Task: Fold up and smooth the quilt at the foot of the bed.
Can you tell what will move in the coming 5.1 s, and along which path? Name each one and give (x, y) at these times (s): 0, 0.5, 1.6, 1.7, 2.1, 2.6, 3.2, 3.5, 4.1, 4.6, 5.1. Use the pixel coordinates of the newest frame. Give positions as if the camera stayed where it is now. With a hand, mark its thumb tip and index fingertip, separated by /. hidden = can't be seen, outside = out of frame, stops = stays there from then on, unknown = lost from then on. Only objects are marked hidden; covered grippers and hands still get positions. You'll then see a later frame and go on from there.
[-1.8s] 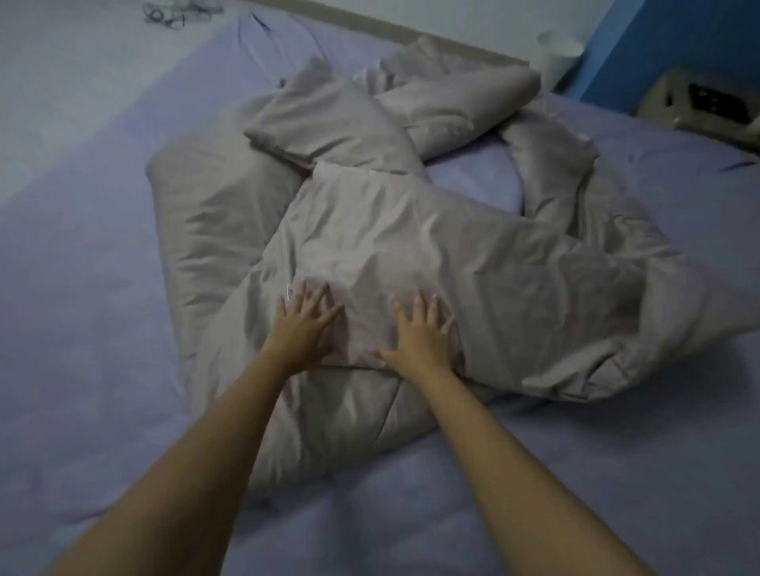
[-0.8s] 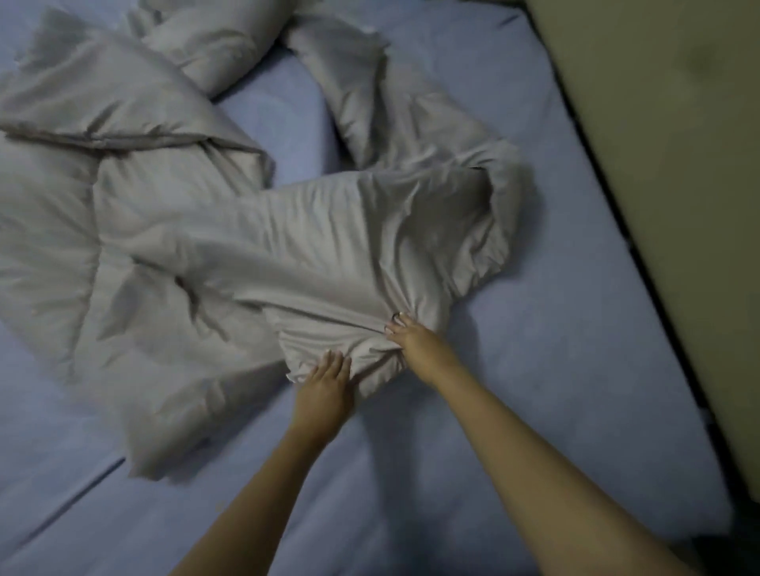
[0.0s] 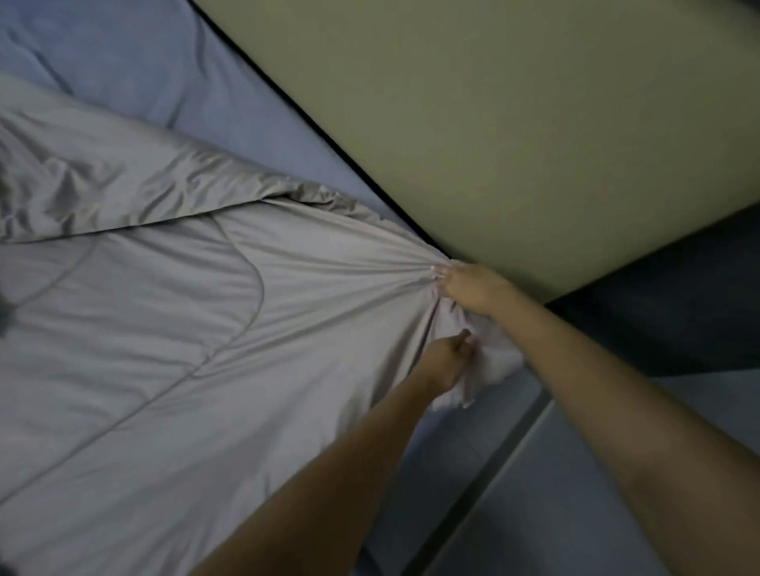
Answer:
beige quilt: (166, 321) (98, 314) stops
left hand: (470, 338)/(467, 354) (311, 399)/(303, 371) outside outside outside outside unknown
right hand: (446, 286)/(437, 272) (409, 365)/(402, 351) outside outside outside outside unknown

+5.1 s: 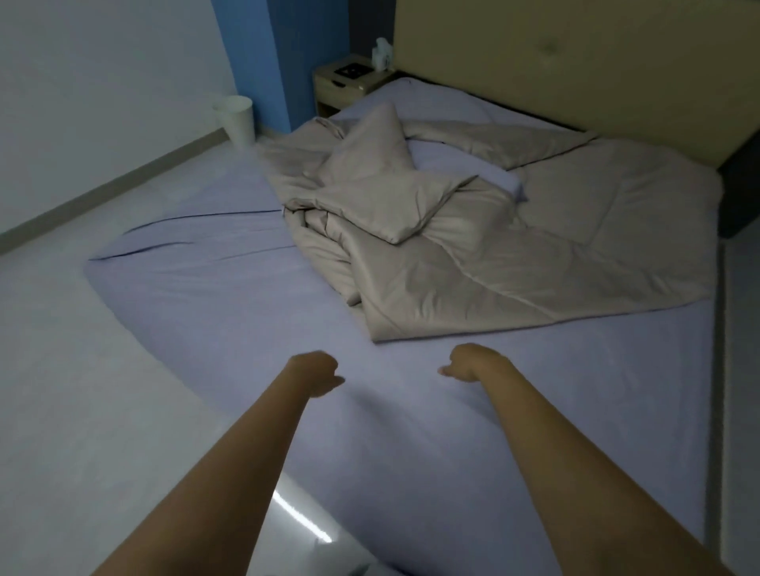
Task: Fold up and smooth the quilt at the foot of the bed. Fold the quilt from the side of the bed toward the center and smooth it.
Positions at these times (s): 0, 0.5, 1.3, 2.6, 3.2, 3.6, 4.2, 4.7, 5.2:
beige quilt: (487, 226) (487, 226) (430, 212) (588, 398) (598, 554) outside (473, 304) stops
left hand: (343, 374)/(332, 361) (335, 247)/(333, 243) (366, 275)/(359, 279) outside outside outside outside (270, 567)/(275, 528) (109, 392)/(127, 372)
right hand: (436, 368)/(454, 356) (385, 246)/(403, 246) (392, 274)/(393, 276) outside outside outside outside outside/(383, 571) (172, 390)/(220, 387)

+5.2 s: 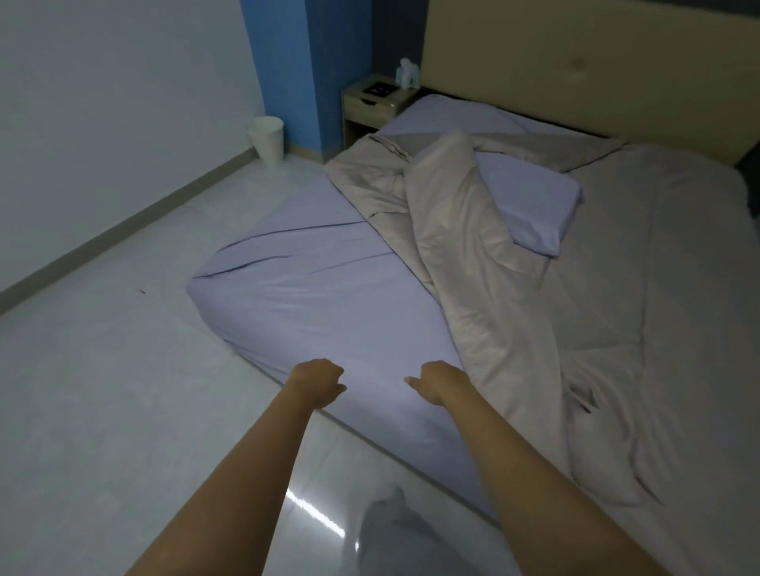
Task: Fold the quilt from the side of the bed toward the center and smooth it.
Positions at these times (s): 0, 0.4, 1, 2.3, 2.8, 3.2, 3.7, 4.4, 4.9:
beige quilt: (558, 285) (558, 285) (558, 285) (558, 285) (558, 285) (558, 285) (501, 266) (469, 245) (425, 242)
left hand: (345, 382)/(340, 366) (237, 313)/(234, 307) (117, 253)/(121, 251) (192, 135)/(206, 139) (264, 127)/(273, 133) (338, 131)/(342, 137) (410, 177)/(430, 171) (340, 167)/(354, 173) (242, 180)/(255, 187)
right hand: (404, 376)/(427, 374) (307, 295)/(329, 297) (189, 238)/(217, 242) (201, 152)/(216, 171) (267, 150)/(279, 169) (338, 148)/(355, 161) (410, 178)/(436, 180) (340, 177)/(350, 181) (238, 198)/(256, 200)

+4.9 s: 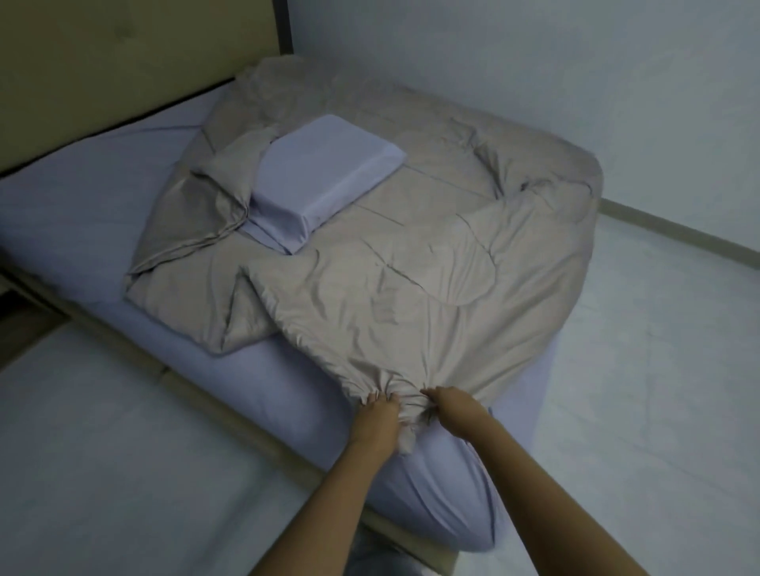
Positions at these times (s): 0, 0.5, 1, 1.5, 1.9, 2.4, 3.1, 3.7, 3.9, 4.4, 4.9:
beige quilt: (392, 238) (492, 311) (586, 355) (397, 245) (397, 245) (397, 245) (397, 245) (397, 245) (397, 245) (397, 245) (248, 159)
left hand: (387, 411)/(389, 392) (491, 549)/(480, 516) outside outside (455, 540)/(431, 523) (226, 447)/(223, 430) (43, 299)/(50, 286) (62, 227)/(77, 222) (65, 203)/(83, 201) (110, 177)/(122, 181) (216, 169)/(227, 159)
right hand: (437, 404)/(422, 385) (536, 515)/(518, 491) outside/(682, 571) outside/(667, 538) (541, 520)/(541, 488) (344, 427)/(369, 405) (164, 284)/(199, 283) (136, 251)/(169, 262) (126, 220)/(159, 231) (128, 197)/(156, 210) (208, 165)/(234, 153)

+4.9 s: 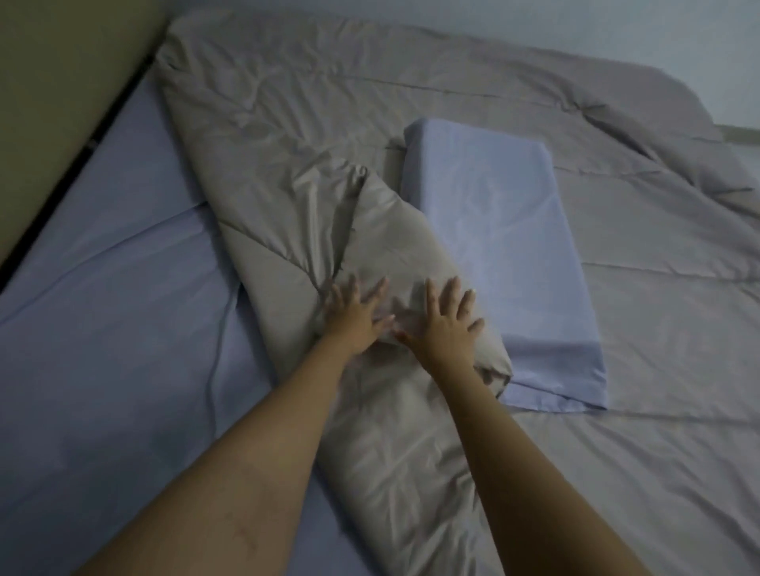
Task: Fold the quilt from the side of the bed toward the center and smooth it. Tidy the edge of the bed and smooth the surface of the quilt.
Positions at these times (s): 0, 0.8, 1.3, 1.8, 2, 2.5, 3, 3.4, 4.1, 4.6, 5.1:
beige quilt: (475, 285) (386, 259) (30, 404) (464, 233) stops
left hand: (387, 318)/(379, 283) (200, 437)/(206, 439) outside outside outside outside outside outside outside outside outside
right hand: (398, 327)/(432, 281) (249, 447)/(256, 409) outside outside outside outside outside outside outside outside outside

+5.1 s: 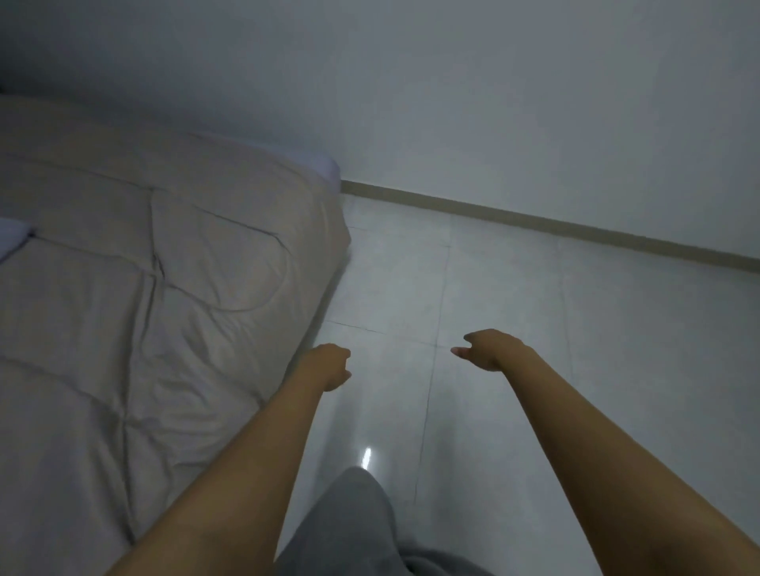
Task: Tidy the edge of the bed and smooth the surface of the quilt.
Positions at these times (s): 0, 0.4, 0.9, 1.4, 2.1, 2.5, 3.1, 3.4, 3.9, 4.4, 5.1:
beige quilt: (137, 309) (137, 309) (137, 309) (137, 309) (137, 309) (137, 309) (137, 309) (137, 309) (137, 309) (137, 309) outside
left hand: (350, 369)/(346, 349) (344, 218)/(337, 209) (355, 128)/(346, 126) (322, 101)/(310, 103) (275, 89)/(262, 96) (220, 86)/(209, 95) (104, 72)/(97, 82) (58, 68)/(51, 81) (3, 73)/outside outside outside
right hand: (453, 346)/(469, 334) (417, 191)/(426, 187) (405, 100)/(410, 103) (347, 61)/(349, 67) (280, 50)/(276, 56) (226, 55)/(224, 62) (108, 46)/(106, 54) (42, 41)/(43, 49) outside outside outside

